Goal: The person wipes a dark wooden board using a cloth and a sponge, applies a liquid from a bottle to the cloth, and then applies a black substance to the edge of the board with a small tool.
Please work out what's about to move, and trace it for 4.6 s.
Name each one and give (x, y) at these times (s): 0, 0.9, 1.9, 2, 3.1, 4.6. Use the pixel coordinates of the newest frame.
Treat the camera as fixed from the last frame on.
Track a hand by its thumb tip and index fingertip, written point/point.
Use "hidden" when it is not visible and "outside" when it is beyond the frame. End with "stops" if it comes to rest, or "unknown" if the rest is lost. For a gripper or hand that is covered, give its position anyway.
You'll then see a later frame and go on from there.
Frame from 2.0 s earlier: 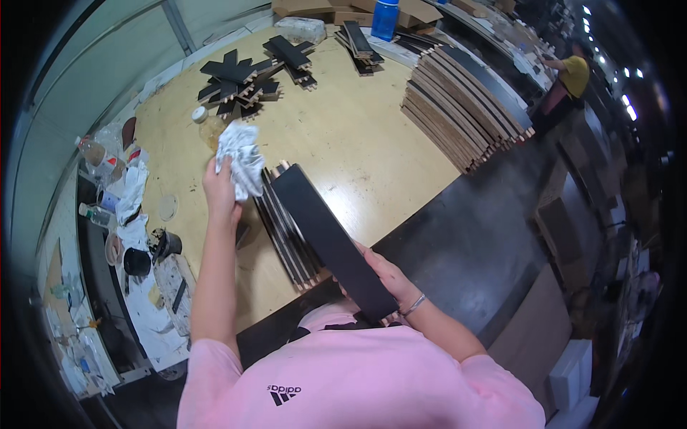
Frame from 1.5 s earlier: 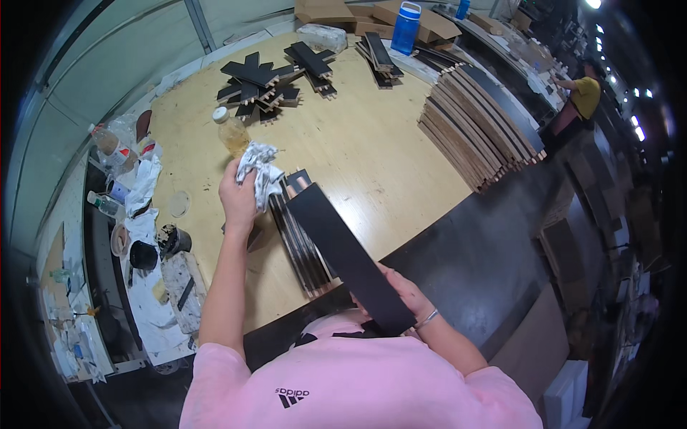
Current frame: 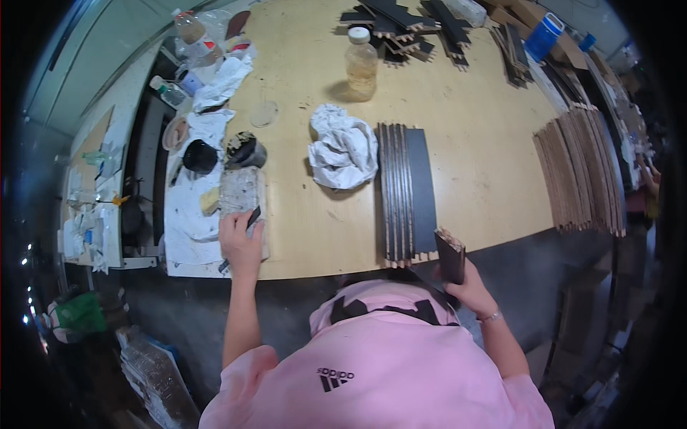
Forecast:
dark wooden board with dowels: (451, 258) (419, 299) (454, 344) (453, 345) (458, 353) (467, 349)
small dark scraper blade: (250, 220) (403, 309) (460, 356) (459, 360) (465, 361) (456, 351)
left hand: (259, 225)/(249, 215) (391, 303)/(393, 299) (447, 350)/(447, 347) (447, 352)/(447, 349) (451, 353)/(451, 350) (441, 345)/(441, 343)
right hand: (444, 286)/(439, 254) (415, 313)/(427, 296) (450, 355)/(456, 347) (451, 355)/(457, 347) (455, 358)/(466, 350) (459, 357)/(466, 350)

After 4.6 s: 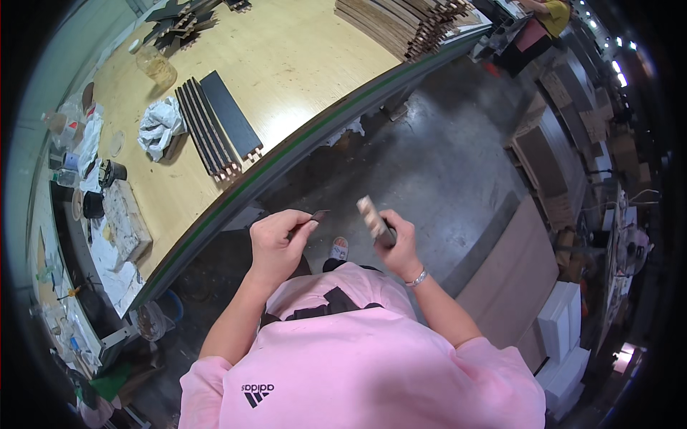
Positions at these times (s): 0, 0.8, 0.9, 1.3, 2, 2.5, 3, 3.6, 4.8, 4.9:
dark wooden board with dowels: (378, 224) (385, 205) (382, 213) (363, 180) (279, 168) (279, 108) (289, 78) (268, 113) (267, 133) (257, 133)
white cloth: (161, 127) (161, 127) (161, 127) (161, 127) (174, 125) (207, 69) (248, 82) (233, 97) (221, 101) (209, 99)
small dark scraper blade: (317, 217) (295, 224) (262, 211) (121, 226) (116, 234) stops
left hand: (313, 225)/(310, 222) (290, 232)/(290, 228) (254, 218)/(254, 213) (123, 234)/(120, 226) (191, 124)/(181, 101) (194, 67)/(199, 44) (232, 100)/(241, 79) (235, 78)/(238, 73) (246, 111)/(246, 97) (209, 90)/(212, 84)
right hand: (377, 238)/(376, 225) (415, 165)/(400, 171) (413, 165)/(399, 170) (356, 161)/(352, 162) (265, 156)/(267, 162) (291, 71)/(267, 89) (302, 39)/(270, 58) (274, 75)/(249, 108) (288, 146)/(300, 141) (296, 152)/(307, 147)

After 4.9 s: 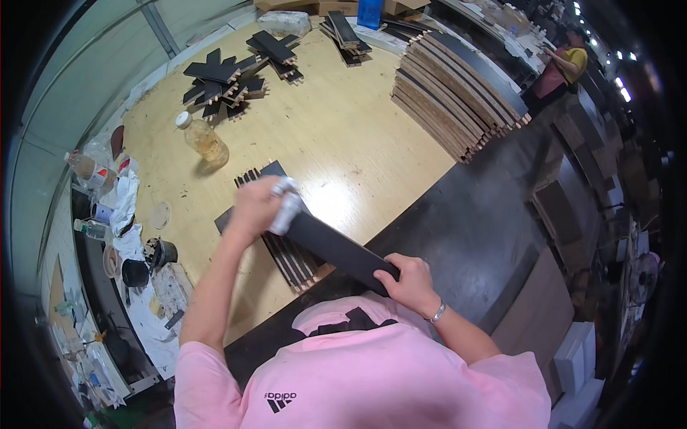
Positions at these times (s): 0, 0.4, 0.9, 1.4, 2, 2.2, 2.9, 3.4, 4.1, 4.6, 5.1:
dark wooden board with dowels: (337, 249) (344, 273) (376, 241) (353, 242) (312, 237) (309, 227) (364, 177) (404, 169) (498, 50) (477, 55) (475, 56)
white cloth: (283, 205) (351, 258) (262, 213) (295, 226) (229, 231) (224, 224) (367, 190) (250, 236) (250, 261) (251, 262) (250, 267)
left hand: (283, 197)/(286, 189) (368, 269)/(364, 254) (259, 195)/(265, 199) (303, 211)/(303, 202) (226, 211)/(226, 203) (221, 202)/(222, 196) (367, 213)/(372, 170) (235, 257)/(231, 232) (250, 280)/(246, 259) (250, 280)/(246, 259) (250, 286)/(246, 269)
right hand: (377, 272)/(385, 265) (382, 271)/(393, 264) (417, 266)/(423, 259) (386, 254)/(395, 244) (418, 237)/(418, 236) (428, 229)/(434, 207) (388, 193)/(358, 197) (418, 179)/(386, 184) (499, 79)/(505, 64) (491, 83)/(488, 71) (483, 64)/(483, 58)

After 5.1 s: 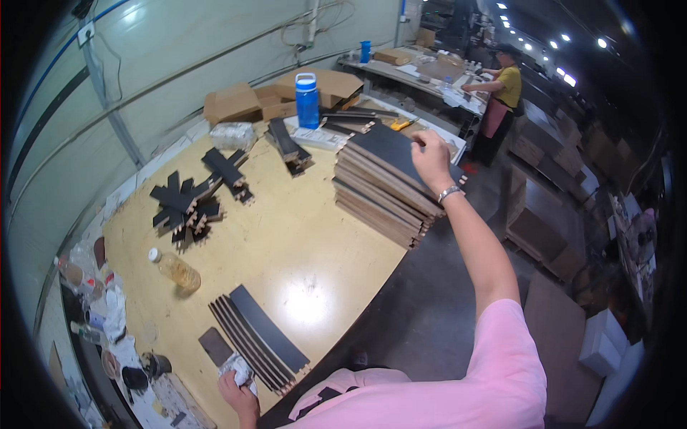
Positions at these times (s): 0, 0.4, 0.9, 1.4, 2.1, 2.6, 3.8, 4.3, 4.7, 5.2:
dark wooden board with dowels: (267, 330) (267, 330) (276, 322) (281, 372) (295, 336) (305, 332) (306, 351) (334, 320) (329, 313) (297, 322)
white cloth: (238, 371) (245, 364) (245, 368) (236, 292) (326, 320) (315, 311) (322, 303) (340, 354) (338, 379) (269, 298)
left hand: (241, 387)/(234, 373) (246, 381)/(239, 367) (239, 381)/(224, 367) (234, 307)/(237, 291) (302, 344)/(321, 334) (295, 331)/(287, 303) (298, 331)/(306, 321) (305, 370)/(314, 359) (313, 389)/(323, 378) (292, 338)/(282, 319)
right hand: (411, 147)/(411, 140) (286, 324)/(292, 314) (295, 313)/(285, 301) (315, 346)/(300, 360) (332, 325)/(313, 317) (327, 319)/(308, 322) (340, 327)/(318, 346) (367, 296)/(341, 308) (366, 284)/(334, 294) (338, 296)/(306, 307)

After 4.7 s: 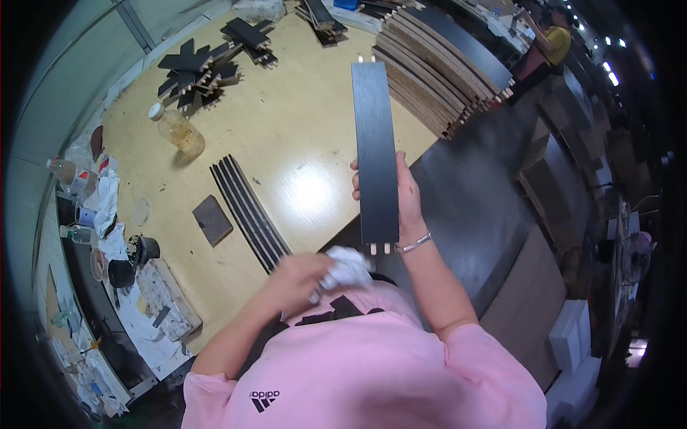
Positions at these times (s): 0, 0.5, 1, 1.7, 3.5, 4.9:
dark wooden board with dowels: (377, 152) (339, 161) (274, 226) (284, 266) (311, 175) (314, 214)
white cloth: (343, 270) (270, 172) stops
yellow sponge: (143, 304) (143, 304) (143, 304) (143, 304) (294, 227) (214, 200)
left hand: (318, 277)/(332, 264) (305, 207)/(297, 181) (248, 209)/(260, 208) (169, 273)/(163, 259) (309, 256)/(296, 231) (225, 222)/(222, 197)
right hand: (401, 152)/(364, 156) (369, 159)/(329, 168) (296, 219)/(274, 232) (306, 272)/(306, 266) (325, 178)/(327, 191) (331, 224)/(333, 232)

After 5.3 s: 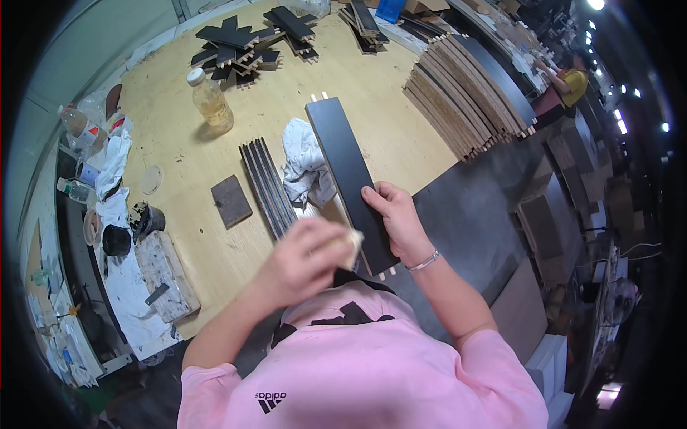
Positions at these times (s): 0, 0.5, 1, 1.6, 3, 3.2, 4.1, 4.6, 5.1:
dark wooden board with dowels: (351, 184) (375, 169) (350, 190) (335, 227) (344, 204) (342, 210) (383, 162) (367, 183) (349, 219)
yellow sponge: (343, 247) (364, 275) (380, 264) (243, 152) (326, 229) (336, 243) (354, 253) (385, 273) (321, 197)
left hand: (330, 267)/(350, 248) (347, 290)/(368, 276) (356, 277)/(382, 258) (246, 171)/(249, 145) (323, 256)/(341, 236) (315, 253)/(338, 233) (349, 277)/(359, 253) (369, 288)/(393, 270) (305, 217)/(323, 192)
right hand: (362, 188)/(360, 201) (384, 167)/(376, 176) (356, 195)/(332, 203) (343, 233)/(326, 252) (361, 205)/(347, 216) (361, 216)/(350, 226) (395, 165)/(380, 170) (365, 189)/(349, 204) (352, 227)/(343, 255)

